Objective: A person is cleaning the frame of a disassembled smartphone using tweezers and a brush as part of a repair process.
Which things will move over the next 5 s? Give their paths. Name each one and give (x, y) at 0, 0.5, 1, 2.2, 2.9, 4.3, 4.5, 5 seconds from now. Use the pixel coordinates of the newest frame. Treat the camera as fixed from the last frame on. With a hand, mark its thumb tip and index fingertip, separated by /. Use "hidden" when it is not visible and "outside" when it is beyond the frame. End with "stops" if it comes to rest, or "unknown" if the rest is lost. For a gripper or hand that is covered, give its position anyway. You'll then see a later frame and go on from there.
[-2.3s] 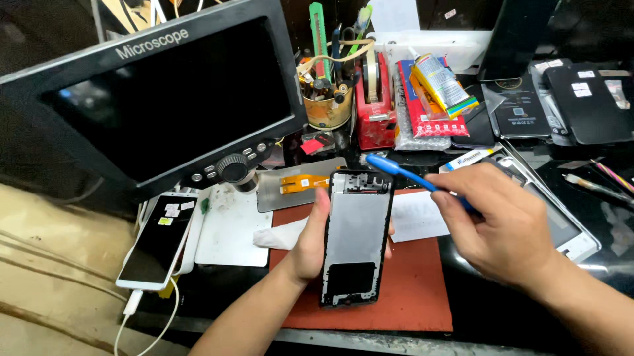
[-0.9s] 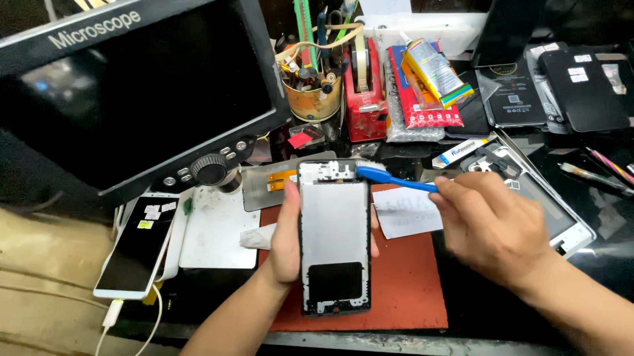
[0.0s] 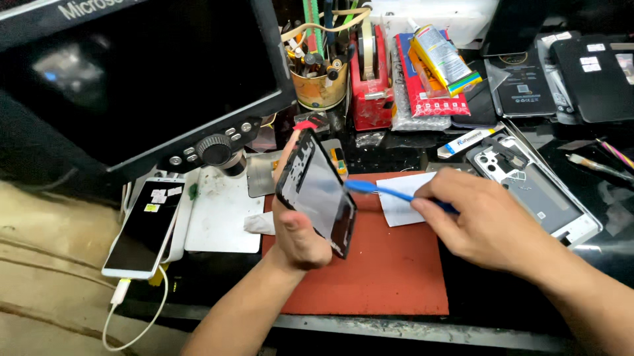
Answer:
black smartphone frame with silver plate: (317, 194) (277, 198) (282, 217) (340, 181) (349, 182) (448, 221) (444, 231) (358, 239)
blue toothbrush: (408, 198) (420, 197) (456, 202) (429, 274) (443, 267) (537, 190) (524, 197) (436, 232)
left hand: (285, 221)/(295, 140) (225, 248)/(226, 141) (208, 247)/(257, 162) (273, 188)/(340, 138) (294, 180)/(365, 140) (459, 281)/(418, 178) (458, 323)/(394, 195) (343, 255)/(320, 196)
right hand: (414, 213)/(415, 213) (425, 208)/(427, 207) (457, 211)/(455, 205) (442, 283)/(432, 272) (454, 278)/(449, 273) (518, 190)/(512, 201) (506, 197)/(500, 210) (450, 251)/(433, 214)

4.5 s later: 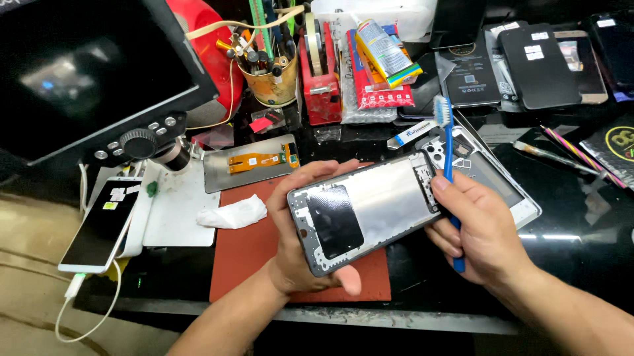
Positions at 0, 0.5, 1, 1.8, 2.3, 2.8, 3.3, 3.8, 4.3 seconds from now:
black smartphone frame with silver plate: (367, 212) (293, 224) (302, 221) (293, 223) (295, 230) (273, 228) (273, 230) (262, 241) (262, 237)
blue toothbrush: (449, 178) (364, 215) (298, 201) (352, 211) (338, 211) (444, 227) stops
metal tweezers: hidden hidden hidden hidden hidden hidden (325, 182) (325, 182) (348, 185)
white paper slip printed PRIVACY: (375, 187) (375, 187) (375, 187) (375, 187) (375, 187) (375, 187) (375, 187) (367, 191) (372, 148)
left hand: (355, 293)/(299, 176) (275, 239)/(259, 185) (284, 241)/(268, 188) (270, 239)/(259, 190) (276, 244)/(265, 195) (246, 238)/(235, 185) (253, 253)/(241, 189) (252, 280)/(241, 209) (255, 272)/(242, 205)
right hand: (437, 180)/(434, 193) (390, 234)/(373, 199) (355, 217)/(320, 197) (406, 247)/(361, 212) (383, 227)/(346, 207) (470, 235)/(464, 204) (473, 132)/(474, 117) (346, 220)/(321, 174) (349, 197)/(351, 184)

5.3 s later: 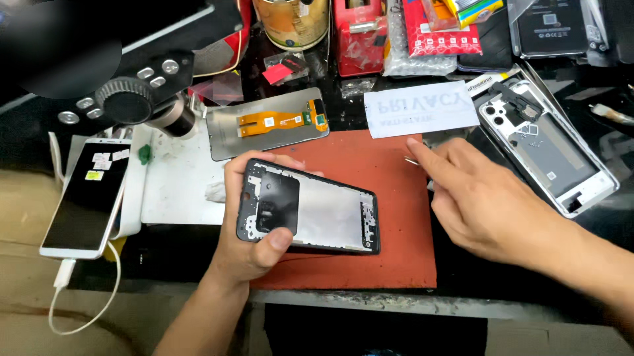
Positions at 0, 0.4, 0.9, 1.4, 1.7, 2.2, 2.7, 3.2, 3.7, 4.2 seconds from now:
black smartphone frame with silver plate: (309, 208) (315, 229) (317, 228) (321, 219) (321, 217) (318, 202) (319, 206) (314, 208) (312, 201) (311, 196)
metal tweezers: (424, 166) (400, 201) (395, 199) (399, 196) (398, 191) (392, 190) (396, 195) (363, 182) (395, 192) (393, 196)
left hand: (288, 234)/(271, 162) (307, 279)/(276, 181) (305, 303)/(279, 177) (313, 288)/(294, 162) (312, 290)/(295, 162) (302, 260)/(288, 142) (305, 263)/(286, 145) (309, 262)/(281, 146) (294, 233)/(271, 141) (286, 222)/(263, 144)
right hand: (442, 190)/(409, 138) (422, 215)/(395, 200) (410, 214)/(388, 199) (409, 212)/(387, 196) (403, 209)/(383, 194) (403, 200)/(383, 191) (405, 208)/(381, 193) (378, 190)/(343, 184) (407, 211)/(386, 195) (401, 209)/(385, 195)

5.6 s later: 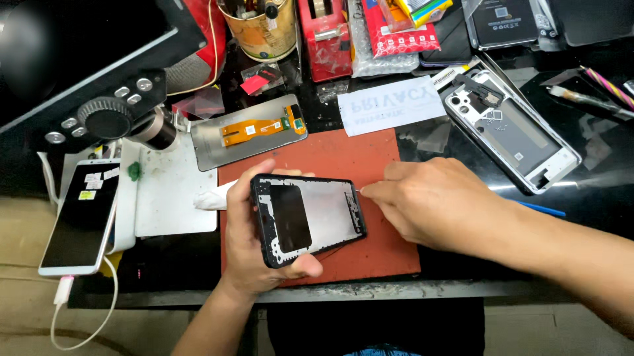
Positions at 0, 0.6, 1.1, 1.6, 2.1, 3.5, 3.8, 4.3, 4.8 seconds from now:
black smartphone frame with silver plate: (308, 217) (311, 213) (308, 216) (306, 213) (305, 213) (311, 231) (279, 226) (322, 246) (326, 256)
metal tweezers: (371, 192) (371, 186) (375, 188) (371, 184) (371, 185) (387, 239) (435, 170) (473, 156) (467, 160)
left hand: (316, 275)/(269, 164) (316, 273)/(277, 156) (312, 270)/(270, 167) (304, 268)/(265, 165) (304, 267)/(263, 165) (324, 285)/(274, 178) (319, 320)/(201, 257) (370, 301)/(288, 283) (371, 336)/(297, 295)
right hand: (382, 199)/(377, 200) (378, 192)/(364, 183) (387, 195)/(368, 183) (382, 193)/(364, 184) (382, 196)/(367, 184) (397, 243)/(387, 243) (422, 189)/(401, 172) (462, 159)/(457, 133) (454, 166)/(448, 142)

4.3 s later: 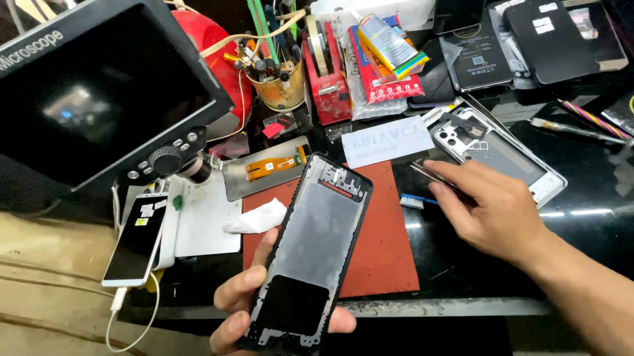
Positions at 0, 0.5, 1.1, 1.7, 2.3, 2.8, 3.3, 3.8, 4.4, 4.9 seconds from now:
black smartphone frame with silver plate: (310, 252) (312, 260) (309, 256) (313, 258) (318, 267) (315, 270) (320, 265) (325, 270) (326, 276) (336, 259)
metal tweezers: (444, 182) (437, 187) (432, 190) (428, 187) (305, 209) (293, 247) (287, 278) (274, 313) (287, 274) (267, 320)
left hand: (353, 302)/(280, 275) (351, 329)/(286, 285) (356, 313)/(291, 257) (253, 200)/(324, 162) (278, 194)/(362, 223) (291, 188)/(354, 194) (299, 190)/(352, 197) (307, 191)/(359, 204) (329, 191)/(363, 221) (325, 188)/(369, 204)
right hand: (435, 185)/(429, 164) (429, 191)/(421, 172) (429, 193)/(423, 174) (437, 185)/(432, 157) (331, 214)/(322, 199) (322, 262)/(304, 246) (323, 297)/(299, 287) (319, 311)/(295, 296) (339, 269)/(311, 249) (312, 313)/(287, 292)

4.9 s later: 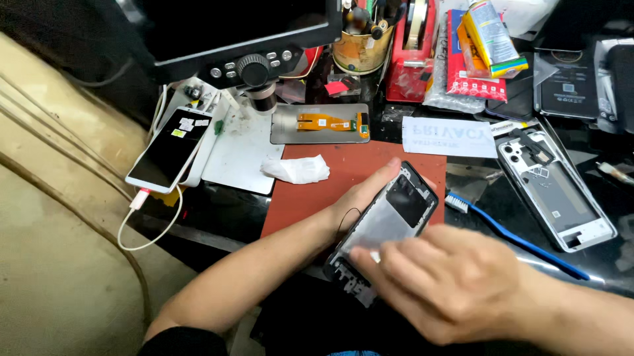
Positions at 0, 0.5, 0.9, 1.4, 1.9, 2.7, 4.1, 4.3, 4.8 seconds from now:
black smartphone frame with silver plate: (382, 231) (383, 225) (373, 238) (396, 201) (398, 163) (483, 195) (477, 143) (476, 142) (502, 139)
metal tweezers: (367, 256) (354, 269) (384, 221) (484, 165) (504, 181) (504, 181) hidden hidden hidden
left hand: (397, 158)/(435, 190) (395, 155)/(435, 183) (395, 161)/(432, 188) (376, 146)/(407, 122) (391, 165)/(393, 105) (476, 94)/(495, 102) (455, 128)/(457, 92) (451, 129)/(454, 93) (426, 117)/(429, 72)
right hand: (380, 269)/(358, 241) (364, 277)/(348, 251) (396, 240)/(370, 217) (489, 182)/(478, 157) (522, 166)/(541, 195) (448, 277)/(493, 226) (469, 210)/(511, 143) (475, 208)/(508, 148) (565, 157)/(517, 145)

